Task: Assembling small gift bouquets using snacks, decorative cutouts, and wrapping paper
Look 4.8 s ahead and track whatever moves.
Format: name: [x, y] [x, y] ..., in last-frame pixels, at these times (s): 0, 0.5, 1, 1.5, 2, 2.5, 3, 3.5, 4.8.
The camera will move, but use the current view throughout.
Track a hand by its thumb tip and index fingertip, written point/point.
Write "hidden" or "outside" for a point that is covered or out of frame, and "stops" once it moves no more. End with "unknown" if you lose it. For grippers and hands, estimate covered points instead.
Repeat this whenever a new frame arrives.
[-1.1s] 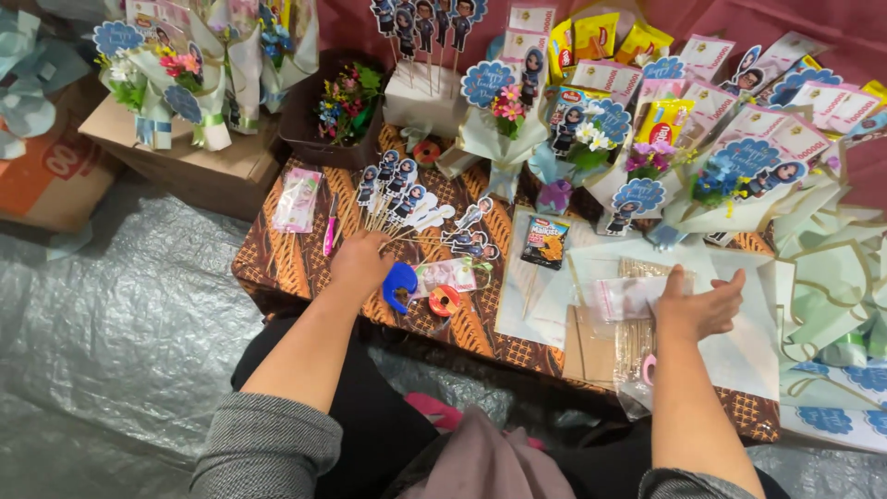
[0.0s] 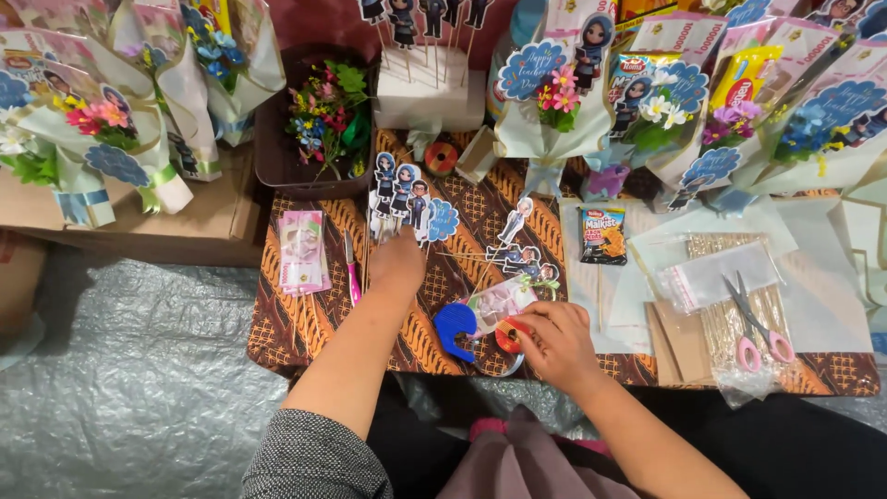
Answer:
blue cloud greeting topper: [441, 220] [441, 220] [435, 229] [476, 184] [488, 234] [468, 220] [485, 233] [474, 227] [466, 218]
small bunch of male figure cutouts: [517, 243] [517, 243] [517, 243] [517, 240] [517, 237] [517, 235] [533, 219] [537, 216] [501, 203]
left hand: [411, 249]/[404, 239] [426, 251]/[393, 208] [411, 242]/[387, 194] [393, 219]/[370, 194] [429, 229]/[407, 197] [473, 252]/[447, 249] [463, 256]/[446, 255] [451, 251]/[442, 257] [486, 224]/[494, 234]
right hand: [516, 331]/[513, 318] [454, 252]/[462, 226] [444, 219]/[442, 210] [493, 169]/[490, 159] [497, 219]/[503, 202] [536, 254]/[538, 239] [505, 250]/[502, 249] [504, 259]/[506, 250] [479, 254]/[478, 259]

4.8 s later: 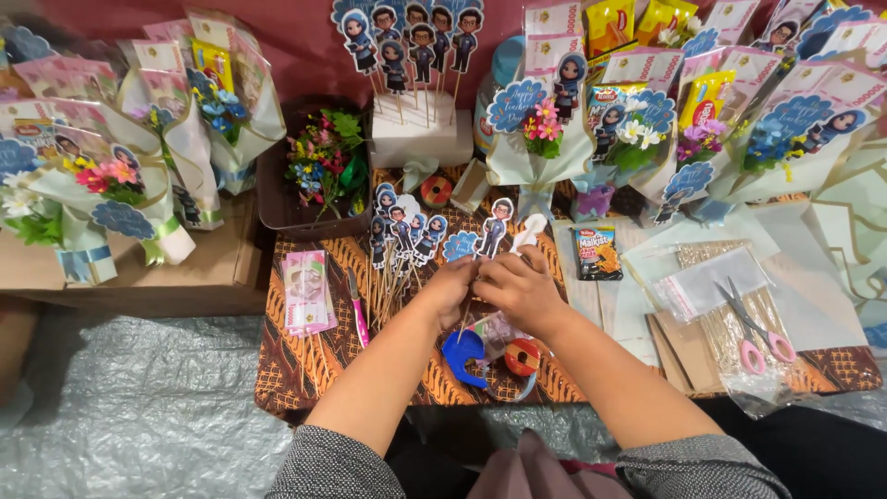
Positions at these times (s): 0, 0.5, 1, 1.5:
blue cloud greeting topper: [462, 247] [461, 250] [461, 254] [481, 250]
small bunch of male figure cutouts: [495, 230] [467, 228] [413, 229] [425, 232]
left hand: [481, 252]/[489, 260] [455, 266]/[449, 252] [417, 253]/[398, 250] [428, 259]/[415, 236]
right hand: [479, 279]/[477, 284] [466, 253]/[471, 248] [452, 265]/[483, 230] [474, 254]/[496, 230]

